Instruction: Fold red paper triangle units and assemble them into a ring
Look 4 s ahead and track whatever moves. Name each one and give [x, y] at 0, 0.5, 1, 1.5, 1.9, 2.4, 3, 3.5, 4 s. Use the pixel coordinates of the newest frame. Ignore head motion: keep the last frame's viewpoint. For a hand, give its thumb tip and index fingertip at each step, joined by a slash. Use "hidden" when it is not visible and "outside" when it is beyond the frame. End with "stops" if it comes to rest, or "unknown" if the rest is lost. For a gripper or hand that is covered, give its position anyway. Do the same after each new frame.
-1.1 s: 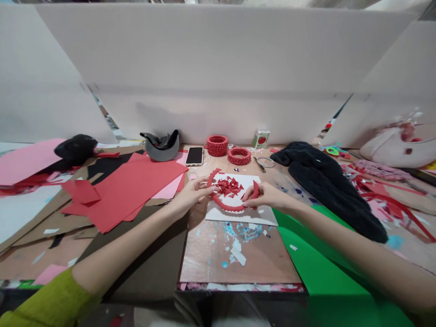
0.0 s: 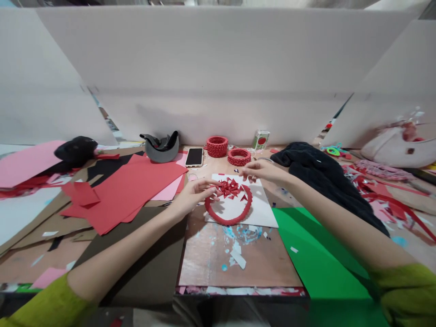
red ring of interlocked paper triangles: [228, 223] [231, 223] [232, 222] [231, 223] [232, 224] [244, 234] [243, 235] [239, 232] [237, 228]
folded red paper triangle unit: hidden [233, 178] [227, 174] [218, 188] hidden hidden hidden hidden hidden
left hand: [220, 190]/[221, 186] [223, 192]/[218, 189] [224, 196]/[223, 187] [225, 202]/[222, 177] [223, 223]/[228, 183] [228, 216]/[230, 201] [229, 217]/[230, 203] [227, 201]/[227, 197] [226, 200]/[226, 197]
right hand: [241, 173]/[240, 180] [233, 178]/[234, 180] [230, 174]/[225, 174] [221, 189]/[218, 192] [226, 195]/[226, 196] [233, 190]/[225, 193] [231, 194]/[224, 199] [229, 192]/[225, 191] [231, 176]/[228, 171]

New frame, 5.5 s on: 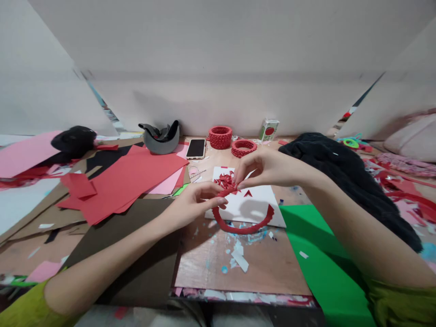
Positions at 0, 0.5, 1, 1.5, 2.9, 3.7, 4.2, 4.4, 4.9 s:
left hand: [228, 201]/[227, 198] [228, 200]/[228, 197] [229, 201]/[228, 199] [229, 203]/[229, 201] [228, 202]/[230, 200] [229, 203]/[229, 202] [229, 203]/[235, 193] [231, 207]/[237, 202] [233, 220]/[244, 216]
right hand: [241, 191]/[238, 188] [241, 187]/[238, 187] [240, 188]/[239, 189] [245, 189]/[242, 192] [235, 192]/[235, 191] [256, 176]/[250, 173] [264, 205]/[259, 201] [260, 207]/[253, 201] [256, 220]/[247, 215]

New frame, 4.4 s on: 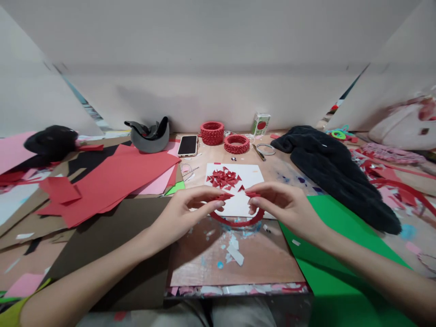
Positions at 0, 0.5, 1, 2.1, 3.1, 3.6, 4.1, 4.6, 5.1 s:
red ring of interlocked paper triangles: [236, 223] [234, 222] [236, 221] [235, 221] [235, 222] [236, 223] [238, 222] [240, 217] [212, 219]
left hand: [223, 204]/[229, 199] [226, 216]/[236, 213] [225, 217]/[237, 213] [226, 217]/[237, 212] [224, 218]/[240, 212] [228, 215]/[237, 213] [232, 212]/[238, 210] [218, 190]/[229, 186] [204, 176]/[210, 167]
right hand: [252, 202]/[245, 197] [248, 216]/[240, 211] [248, 218]/[240, 212] [249, 216]/[237, 213] [249, 216]/[234, 213] [248, 213]/[239, 210] [247, 208]/[239, 204] [253, 178]/[247, 181] [223, 175]/[218, 175]

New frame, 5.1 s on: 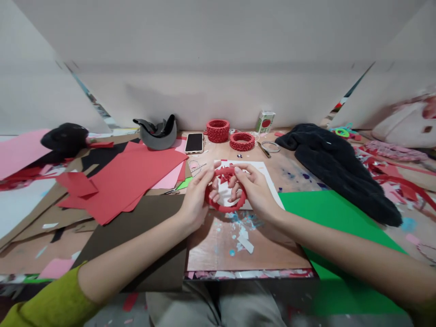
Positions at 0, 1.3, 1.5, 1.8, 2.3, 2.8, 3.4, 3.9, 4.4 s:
red ring of interlocked paper triangles: [225, 209] [217, 209] [218, 200] [213, 193] [213, 194] [217, 197] [237, 159] [243, 136] [242, 139]
left hand: [218, 169]/[221, 162] [205, 167]/[211, 168] [197, 162]/[210, 161] [201, 166]/[200, 155] [211, 168]/[205, 155] [211, 169]/[211, 161] [230, 148]/[234, 138] [245, 128]/[242, 125] [243, 131]/[240, 129]
right hand: [235, 169]/[230, 170] [220, 167]/[220, 171] [227, 161]/[225, 162] [221, 163]/[222, 162] [218, 162]/[215, 156] [219, 168]/[218, 162] [244, 140]/[241, 135] [245, 128]/[246, 127] unknown

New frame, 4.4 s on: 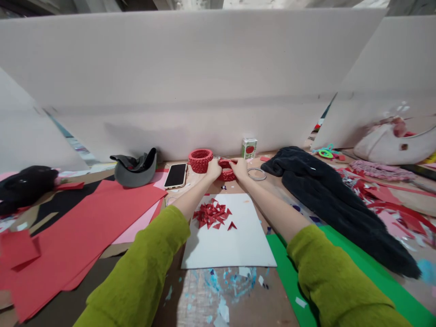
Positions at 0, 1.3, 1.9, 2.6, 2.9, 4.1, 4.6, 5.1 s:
red ring of interlocked paper triangles: [228, 169] [227, 167] [228, 167] [227, 167] [226, 168] [214, 242] [211, 290] [210, 311]
left hand: [227, 161]/[225, 158] [227, 160]/[226, 156] [227, 158]/[225, 155] [221, 154]/[223, 156] [213, 143]/[217, 146] [198, 215]/[202, 210] [203, 243]/[203, 247] [206, 261]/[208, 269]

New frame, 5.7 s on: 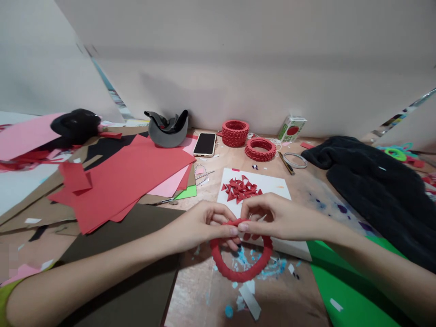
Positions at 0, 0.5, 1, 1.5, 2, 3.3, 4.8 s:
red ring of interlocked paper triangles: [241, 276] [249, 281] [247, 279] [249, 278] [251, 271] stops
folded red paper triangle unit: [260, 192] [260, 192] [260, 192] [264, 205] [253, 222] [246, 226] [242, 223]
right hand: [241, 232]/[248, 233] [256, 231]/[265, 237] [233, 186]/[233, 189] [266, 207]/[266, 210] [260, 225]/[256, 226] [258, 230]/[251, 235] [246, 227]/[243, 228]

